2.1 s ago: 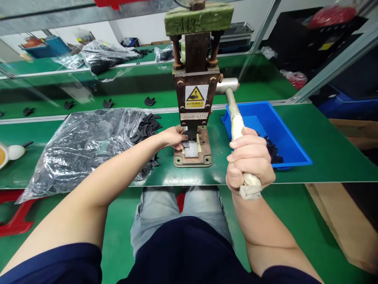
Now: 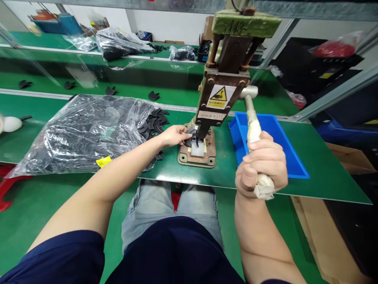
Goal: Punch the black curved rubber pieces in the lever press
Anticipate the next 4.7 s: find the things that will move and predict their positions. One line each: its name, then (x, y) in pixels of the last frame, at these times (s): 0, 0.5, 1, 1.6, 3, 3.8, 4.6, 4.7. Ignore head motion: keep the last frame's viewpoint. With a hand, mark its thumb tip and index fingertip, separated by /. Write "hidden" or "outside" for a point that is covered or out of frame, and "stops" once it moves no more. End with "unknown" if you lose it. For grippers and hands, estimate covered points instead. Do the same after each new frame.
tape-wrapped press lever: (255, 132) (254, 131) (319, 63) (346, 64) stops
black curved rubber piece: (197, 140) (197, 140) (197, 139) (188, 145) (184, 155) hidden hidden hidden
black curved rubber piece: (188, 138) (190, 138) (189, 140) (180, 142) (182, 150) hidden hidden hidden
small black clip: hidden hidden (194, 139) (189, 143) (195, 154) hidden hidden hidden
left hand: (195, 137)/(186, 136) (196, 139)/(187, 136) (195, 137)/(190, 137) (185, 139)/(176, 141) (187, 145)/(180, 146) (179, 99)/(175, 103) (163, 148)/(162, 146) (163, 146)/(163, 144)
right hand: (247, 168)/(248, 170) (247, 168)/(246, 170) (302, 89)/(313, 59) (195, 150)/(198, 143) (191, 155)/(190, 151) (267, 164)/(258, 159) (256, 151)/(257, 149) (260, 150)/(259, 148)

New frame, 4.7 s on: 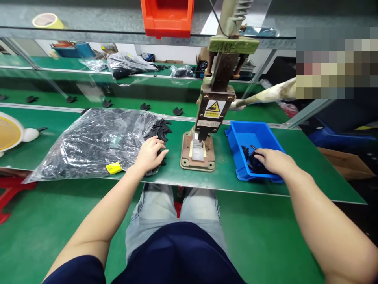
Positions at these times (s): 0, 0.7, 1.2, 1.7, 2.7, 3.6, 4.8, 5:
tape-wrapped press lever: (292, 90) (292, 90) (292, 90) (274, 106) (243, 134) stops
small black clip: (253, 153) (199, 167) (197, 169) (198, 145) (199, 145) (199, 145) hidden hidden
left hand: (167, 152)/(166, 150) (195, 172)/(199, 163) (192, 175)/(194, 169) (192, 146)/(194, 146) (158, 138)/(164, 133) (199, 143)/(190, 143) (165, 130)/(166, 123) (163, 132)/(170, 126)
right hand: (254, 154)/(254, 153) (202, 171)/(199, 155) (202, 175)/(200, 158) unknown

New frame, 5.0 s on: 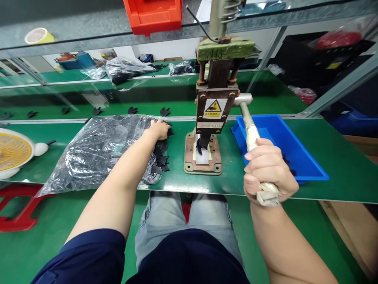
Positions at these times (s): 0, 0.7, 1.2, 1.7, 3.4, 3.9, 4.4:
tape-wrapped press lever: (253, 136) (253, 138) (249, 138) (249, 139) (262, 127) (313, 72) (313, 72)
small black clip: hidden hidden hidden hidden hidden (192, 149) (194, 167)
black curved rubber piece: (199, 148) (199, 148) (199, 148) (199, 148) (199, 148) (190, 150) (188, 170)
black curved rubber piece: (168, 130) (177, 134) (191, 146) (190, 146) (192, 148) (182, 150) (180, 168)
left hand: (164, 135)/(171, 128) (181, 137)/(178, 136) (197, 145)/(190, 143) (196, 144)/(189, 144) (199, 147)/(192, 145) (191, 149)/(182, 149) (187, 167)/(178, 166)
right hand: (242, 173)/(249, 179) (245, 174)/(249, 178) (244, 173)/(250, 178) (244, 173)/(250, 178) (263, 135)/(263, 134) (234, 148)/(245, 135) (186, 169)/(187, 167)

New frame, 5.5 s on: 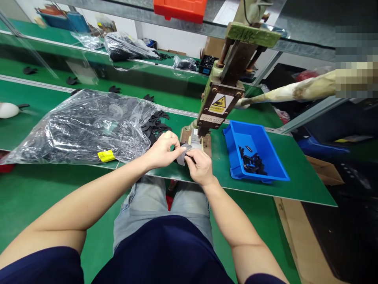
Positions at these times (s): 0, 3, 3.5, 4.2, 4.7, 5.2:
small black clip: hidden hidden hidden (246, 153) (220, 161) (196, 167)
left hand: (184, 148)/(176, 152) (157, 151)/(149, 140) (174, 142)/(174, 135) (169, 147)/(164, 138) (182, 156)/(182, 146) (193, 171)/(194, 166)
right hand: (186, 158)/(185, 157) (241, 167)/(237, 159) (239, 168)/(236, 166) (248, 155)/(250, 156) (225, 166)/(226, 164) (200, 171)/(202, 165)

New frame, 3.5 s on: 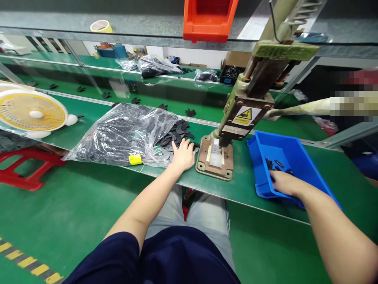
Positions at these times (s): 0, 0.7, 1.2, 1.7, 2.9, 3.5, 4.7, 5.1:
tape-wrapped press lever: (325, 106) (325, 106) (325, 106) (325, 106) (291, 145) (277, 151) stops
small black clip: hidden (276, 170) (243, 176) (216, 180) (215, 152) stops
black curved rubber piece: hidden hidden hidden hidden hidden (170, 138) (203, 148) (210, 148)
left hand: (193, 152)/(194, 145) (188, 157)/(184, 147) (202, 167)/(202, 157) (213, 184)/(215, 179) (211, 152)/(215, 153) (171, 148)/(169, 144) (205, 153)/(204, 151) (214, 148)/(207, 147)
right hand: (266, 186)/(263, 183) (279, 172)/(281, 173) (250, 182)/(250, 180) (221, 185)/(223, 178) (289, 171)/(288, 176) (261, 185)/(264, 187) (262, 180)/(267, 188) (265, 182)/(268, 189)

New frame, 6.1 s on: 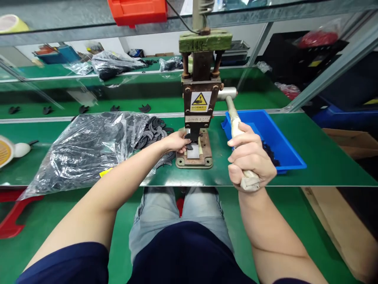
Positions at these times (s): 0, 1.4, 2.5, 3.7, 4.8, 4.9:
tape-wrapped press lever: (237, 130) (237, 126) (236, 127) (294, 59) stops
black curved rubber piece: (188, 143) (191, 141) (191, 141) (191, 157) (186, 155) (185, 159)
black curved rubber piece: hidden (178, 144) (184, 140) (176, 159) stops
left hand: (197, 141)/(190, 140) (182, 143)/(177, 139) (190, 140)/(181, 138) (186, 156)/(174, 158) (182, 159)/(175, 159) (183, 159)/(175, 157)

